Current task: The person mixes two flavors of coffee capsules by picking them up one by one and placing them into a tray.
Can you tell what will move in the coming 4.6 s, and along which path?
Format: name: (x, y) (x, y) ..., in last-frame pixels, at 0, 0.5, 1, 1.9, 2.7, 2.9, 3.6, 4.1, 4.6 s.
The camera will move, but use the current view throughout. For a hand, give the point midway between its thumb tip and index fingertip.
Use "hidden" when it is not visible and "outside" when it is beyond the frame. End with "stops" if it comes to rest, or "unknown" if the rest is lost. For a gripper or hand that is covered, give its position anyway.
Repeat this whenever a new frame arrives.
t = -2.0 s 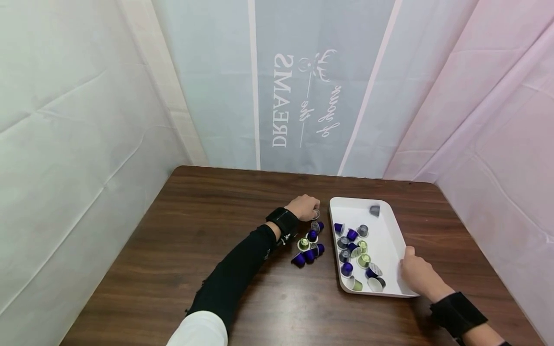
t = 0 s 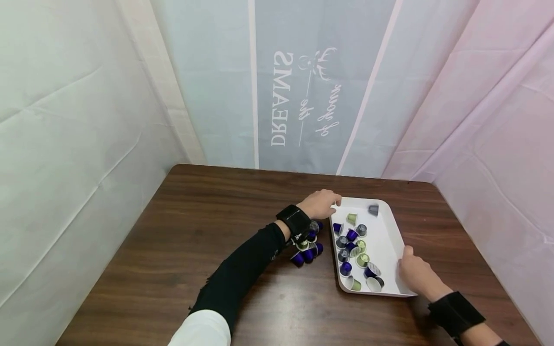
purple coffee capsule: (316, 227) (317, 227) (314, 224) (328, 222) (368, 245) (374, 248) (378, 229) stops
left hand: (343, 210) (325, 230) (322, 227) (337, 223) (377, 248) (382, 250) (371, 235) (329, 232) (318, 238)

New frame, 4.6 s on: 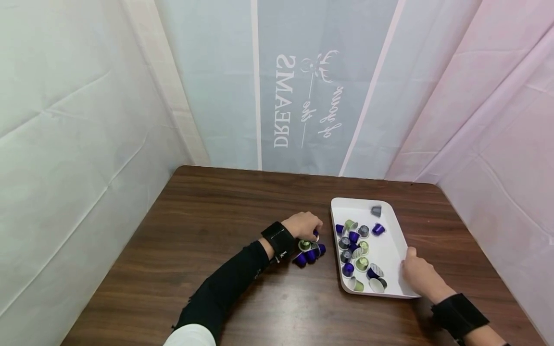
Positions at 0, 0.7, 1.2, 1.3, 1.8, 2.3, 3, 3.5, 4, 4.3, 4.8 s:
purple coffee capsule: (315, 235) (318, 228) (336, 227) (340, 227) (363, 239) (369, 255) (389, 277) stops
light green coffee capsule: (305, 245) (305, 245) (305, 245) (305, 245) (305, 245) (305, 245) (305, 245) (305, 245) (302, 242) (305, 241) (307, 230)
left hand: (321, 239) (323, 231) (344, 229) (349, 230) (372, 242) (381, 255) (340, 230) (317, 241) (312, 242) (310, 245) (314, 234)

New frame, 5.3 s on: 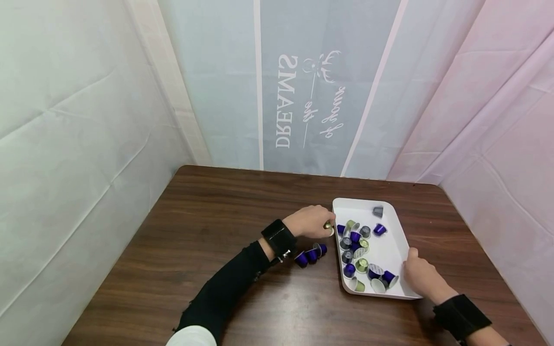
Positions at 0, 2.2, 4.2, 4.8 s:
light green coffee capsule: (329, 227) (374, 254) stops
purple coffee capsule: (302, 260) (302, 260) (324, 209) (346, 209)
left hand: (336, 232) (323, 239) (334, 212) (358, 212)

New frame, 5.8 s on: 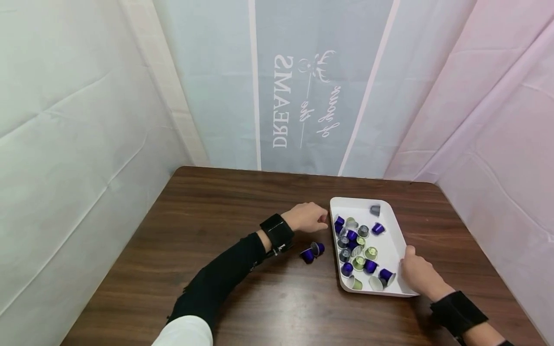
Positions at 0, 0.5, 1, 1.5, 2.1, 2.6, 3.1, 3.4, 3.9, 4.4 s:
purple coffee capsule: (308, 256) (308, 256) (308, 253) (309, 251) (310, 228) (349, 235) (369, 240) (376, 239) (363, 252) (363, 252)
left hand: (330, 228) (319, 253) (313, 258) (313, 256) (316, 233) (359, 238) (378, 243) (383, 240) (359, 226) (327, 246)

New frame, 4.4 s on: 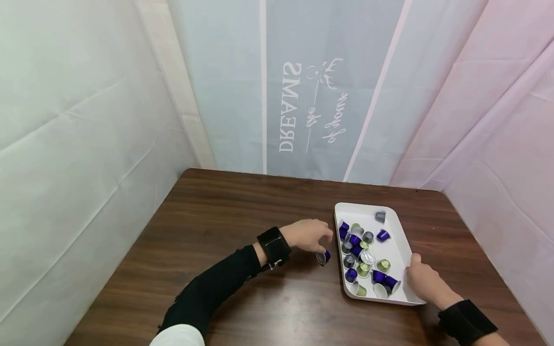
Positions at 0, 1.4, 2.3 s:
purple coffee capsule: (324, 257) (334, 235) (370, 239)
left hand: (331, 251) (343, 240) (379, 242)

